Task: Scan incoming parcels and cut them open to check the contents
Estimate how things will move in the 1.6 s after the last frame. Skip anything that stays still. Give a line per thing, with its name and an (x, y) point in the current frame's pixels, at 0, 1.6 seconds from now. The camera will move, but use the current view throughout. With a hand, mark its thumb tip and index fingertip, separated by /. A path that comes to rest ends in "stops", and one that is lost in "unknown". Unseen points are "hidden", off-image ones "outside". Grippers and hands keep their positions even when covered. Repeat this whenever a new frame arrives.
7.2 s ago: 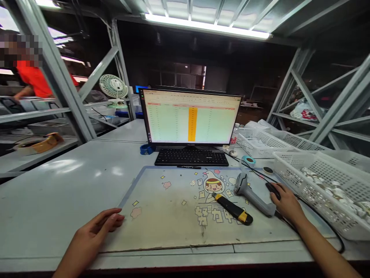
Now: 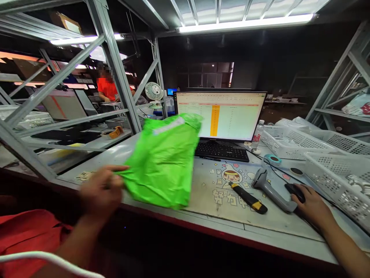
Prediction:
green plastic mailer bag: (164, 162) (172, 195)
right hand: (291, 193)/(292, 184) (230, 147)/(227, 147)

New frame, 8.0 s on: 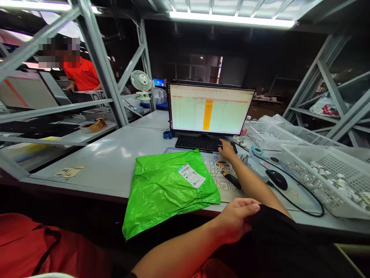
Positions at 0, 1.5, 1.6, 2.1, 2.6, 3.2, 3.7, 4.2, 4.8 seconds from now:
green plastic mailer bag: (168, 188) (168, 188) (168, 188) (171, 180) (179, 181) (189, 182) (190, 181) (193, 182) (190, 181)
black and yellow utility knife: (232, 180) (234, 179) (234, 180) (233, 180) (245, 175) (219, 171) (213, 172) (239, 178) (244, 184)
left hand: (265, 209)/(261, 215) (247, 252)/(254, 245) (234, 235)/(238, 225) (128, 193)/(145, 178) unknown
right hand: (219, 147)/(220, 139) (233, 185)/(231, 175) (234, 186)/(231, 175) (235, 186)/(232, 177) (245, 181)/(243, 174) (219, 177)/(215, 170) (217, 177)/(215, 172) (236, 177)/(234, 173) (186, 186)/(186, 180)

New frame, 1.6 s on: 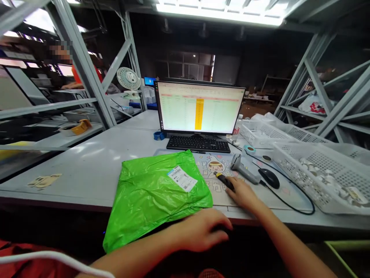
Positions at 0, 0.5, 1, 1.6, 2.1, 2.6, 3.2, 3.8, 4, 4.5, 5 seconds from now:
green plastic mailer bag: (155, 193) (160, 185) (170, 186) (180, 186) (181, 185) (184, 186) (181, 185) (180, 187) (179, 190) (178, 187) (181, 188)
black and yellow utility knife: (226, 182) (226, 182) (238, 177) (208, 176) (204, 175) (231, 180) (237, 186) (234, 182) (233, 173) (216, 172) (230, 181)
left hand: (226, 243)/(231, 230) (111, 203)/(132, 184) unknown
right hand: (227, 187)/(225, 177) (229, 187)/(226, 178) (238, 182)/(236, 175) (211, 180)/(207, 173) (209, 179)/(207, 174) (229, 179)/(227, 175) (177, 190)/(177, 184) (236, 185)/(237, 178) (232, 177)/(228, 173) (218, 175)/(215, 173) (221, 183)/(220, 175)

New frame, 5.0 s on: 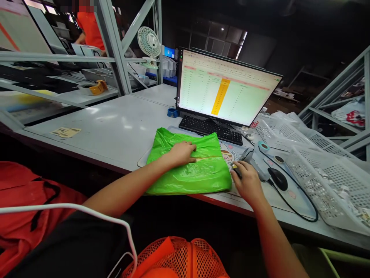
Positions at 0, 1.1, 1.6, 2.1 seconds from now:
white and pale yellow inner packet: (203, 158) (203, 158) (201, 161) (198, 153)
black and yellow utility knife: (238, 171) (246, 178) stops
left hand: (195, 159)/(194, 150) (192, 157)/(192, 149) (190, 152)/(190, 152) (189, 145)/(188, 146)
right hand: (229, 171)/(229, 164) (194, 176)/(193, 167) (193, 173)/(194, 163) (184, 165)/(187, 164)

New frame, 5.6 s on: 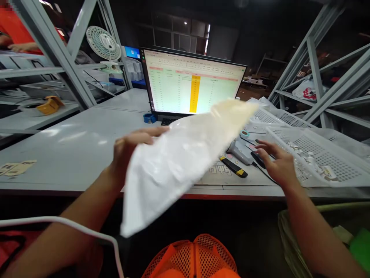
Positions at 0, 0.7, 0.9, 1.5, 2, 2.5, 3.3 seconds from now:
white and pale yellow inner packet: (182, 158) (174, 170) (173, 166) (172, 168) stops
grey handheld barcode scanner: (240, 152) (235, 151) (234, 148) (226, 141) (241, 145) (237, 149) (237, 149)
left hand: (157, 135)/(149, 138) (207, 176)/(202, 159) (206, 181)/(202, 165) stops
right hand: (258, 149)/(257, 142) (235, 157)/(238, 153) (233, 155)/(236, 153) (226, 147)/(229, 148) (220, 138)/(225, 135) (200, 139)/(205, 133) (203, 137)/(206, 130)

